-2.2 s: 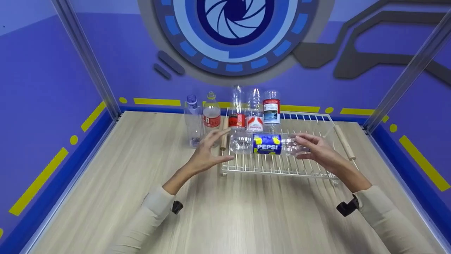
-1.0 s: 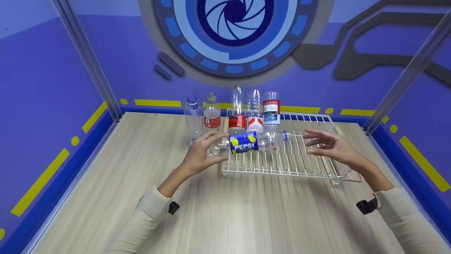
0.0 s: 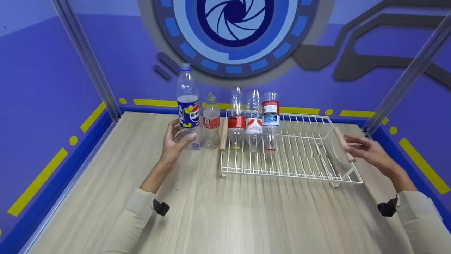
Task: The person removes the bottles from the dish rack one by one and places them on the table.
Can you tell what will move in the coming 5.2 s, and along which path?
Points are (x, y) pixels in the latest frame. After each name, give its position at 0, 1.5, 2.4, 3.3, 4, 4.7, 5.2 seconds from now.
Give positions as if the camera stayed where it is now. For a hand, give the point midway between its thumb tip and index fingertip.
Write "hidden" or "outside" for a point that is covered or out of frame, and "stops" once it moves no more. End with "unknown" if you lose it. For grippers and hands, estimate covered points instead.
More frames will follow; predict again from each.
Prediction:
clear Pepsi bottle with blue label: (188, 111) (169, 129) (173, 127) stops
left hand: (192, 130) (174, 144) (175, 143) (176, 142) (177, 158) (215, 150) (227, 147)

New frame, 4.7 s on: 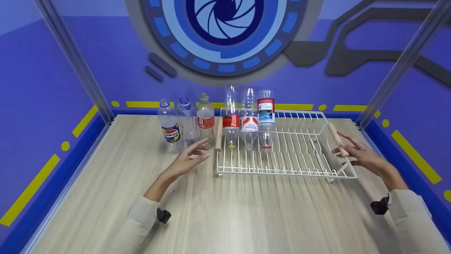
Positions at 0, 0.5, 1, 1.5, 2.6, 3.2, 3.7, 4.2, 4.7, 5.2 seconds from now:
Nongfu Spring bottle with red and white mountain label: (266, 118) (266, 118) (266, 118) (266, 118) (266, 118) (266, 119) (271, 119) (278, 117) (284, 116) (289, 114)
left hand: (210, 150) (223, 147) stops
right hand: (340, 141) (341, 141) (342, 142) (324, 117) (276, 126) (272, 129) (279, 125) (286, 126) (296, 120) (305, 117)

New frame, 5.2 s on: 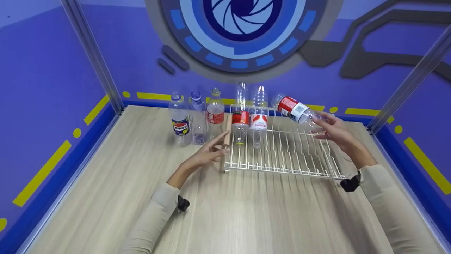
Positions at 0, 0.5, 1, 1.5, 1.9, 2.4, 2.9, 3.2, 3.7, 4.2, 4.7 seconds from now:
Nongfu Spring bottle with red and white mountain label: (300, 114) (291, 122) (277, 139) (265, 153) (260, 160) (259, 158) (254, 163) (242, 153) (220, 145) (193, 119) (165, 105)
left hand: (230, 143) (230, 143) (231, 143) (239, 144) (244, 163) (243, 160) (240, 166) (230, 159) (207, 153) (185, 137) (167, 126)
right hand: (316, 118) (312, 132) (298, 145) (286, 158) (281, 163) (283, 160) (290, 155) (311, 145) (345, 136) (350, 144) (350, 145)

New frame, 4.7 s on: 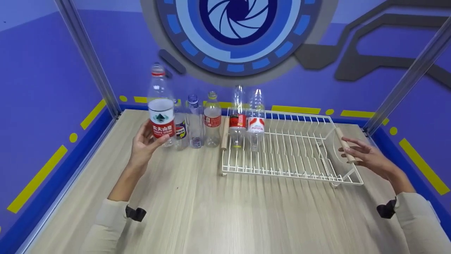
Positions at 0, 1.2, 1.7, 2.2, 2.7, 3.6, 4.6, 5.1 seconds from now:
Nongfu Spring bottle with red and white mountain label: (161, 109) (154, 127) (156, 127) stops
left hand: (164, 130) (160, 139) (162, 141) (163, 142) (161, 142) (169, 160) (230, 145) (231, 148)

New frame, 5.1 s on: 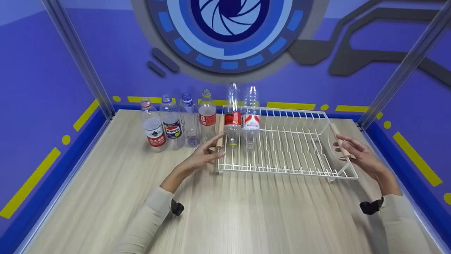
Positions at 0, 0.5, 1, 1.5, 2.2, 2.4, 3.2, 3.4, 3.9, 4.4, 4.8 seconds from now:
ribbed clear Watsons bottle with white and orange-red label: (251, 117) (251, 117) (251, 117) (251, 117) (251, 117) (252, 117) (260, 118) (263, 118) (270, 113) (262, 126) (257, 139)
right hand: (341, 143) (333, 126) (285, 117) (266, 118) (255, 128) (257, 128) (269, 126) (274, 125) (286, 123) (284, 130) (282, 137)

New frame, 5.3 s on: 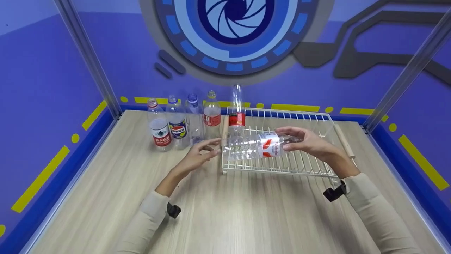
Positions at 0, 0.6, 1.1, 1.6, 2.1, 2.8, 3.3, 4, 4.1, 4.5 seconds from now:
ribbed clear Watsons bottle with white and orange-red label: (258, 146) (252, 153) (248, 153) (247, 154) (234, 147) (205, 139) (190, 134) (163, 126) (159, 125) (148, 127)
left hand: (223, 148) (228, 154) (231, 160) (231, 161) (218, 156) (194, 155) (180, 154) (162, 145) (161, 145) (154, 145)
right hand: (282, 143) (275, 149) (273, 149) (273, 149) (296, 142) (340, 138) (345, 142) (348, 147) stops

